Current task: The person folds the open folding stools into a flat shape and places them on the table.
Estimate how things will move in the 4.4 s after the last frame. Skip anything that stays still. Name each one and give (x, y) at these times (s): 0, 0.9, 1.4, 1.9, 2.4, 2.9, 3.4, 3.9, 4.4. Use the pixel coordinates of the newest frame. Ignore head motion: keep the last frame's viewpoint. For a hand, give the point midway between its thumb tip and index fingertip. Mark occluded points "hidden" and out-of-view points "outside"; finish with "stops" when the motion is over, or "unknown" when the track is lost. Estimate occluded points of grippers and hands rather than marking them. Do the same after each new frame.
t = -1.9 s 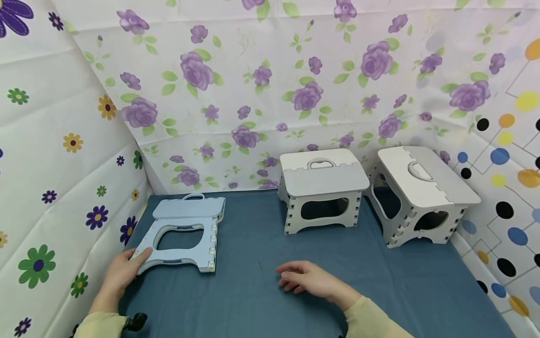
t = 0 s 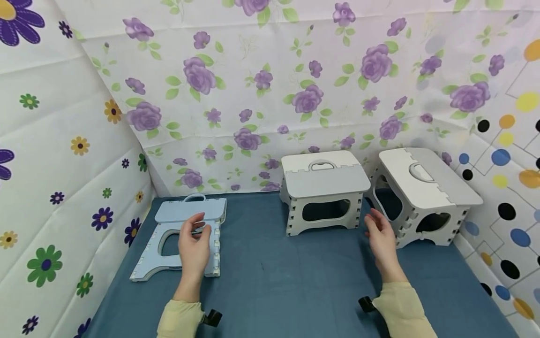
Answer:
white-grey folding stool: (324, 190) (324, 190) (324, 190) (324, 190) (324, 190) (324, 194) (319, 201) (311, 207) (304, 212)
left hand: (205, 217) (231, 214) (233, 215) (234, 215) (234, 215) (239, 216) (244, 218) (252, 221) (258, 226)
right hand: (365, 210) (352, 204) (348, 206) (348, 207) (347, 208) (346, 212) (343, 220) (334, 226) (327, 227)

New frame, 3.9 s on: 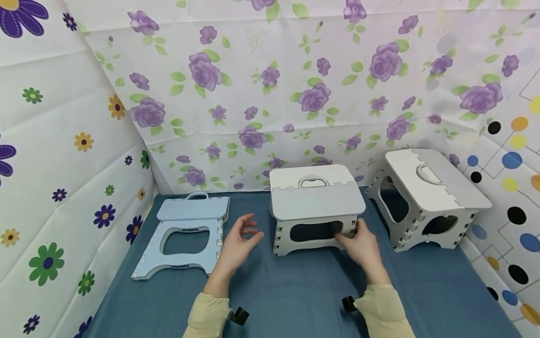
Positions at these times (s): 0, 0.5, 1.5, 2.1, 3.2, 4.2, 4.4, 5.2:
white-grey folding stool: (316, 207) (309, 213) (295, 216) stops
left hand: (256, 221) (263, 226) (262, 234) (263, 243) (265, 248) stops
right hand: (339, 227) (331, 228) (319, 230) (316, 237) (314, 238) stops

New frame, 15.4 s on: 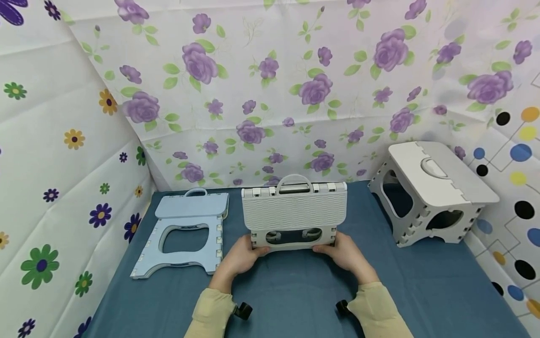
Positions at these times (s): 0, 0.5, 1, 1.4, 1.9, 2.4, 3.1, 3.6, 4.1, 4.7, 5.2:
left hand: (267, 239) (267, 239) (267, 239) (267, 241) (263, 241) (256, 233) (261, 235) stops

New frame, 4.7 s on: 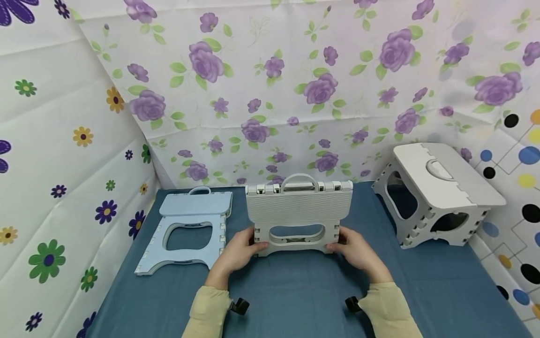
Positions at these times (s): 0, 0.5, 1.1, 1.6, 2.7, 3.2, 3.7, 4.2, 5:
white-grey folding stool: (298, 217) (298, 214) (289, 216) (286, 221) (279, 224) (277, 224) stops
left hand: (266, 233) (266, 234) (259, 229) (254, 234) (248, 230) stops
right hand: (322, 237) (322, 234) (318, 236) (316, 238) (311, 234) (307, 237) (306, 244) stops

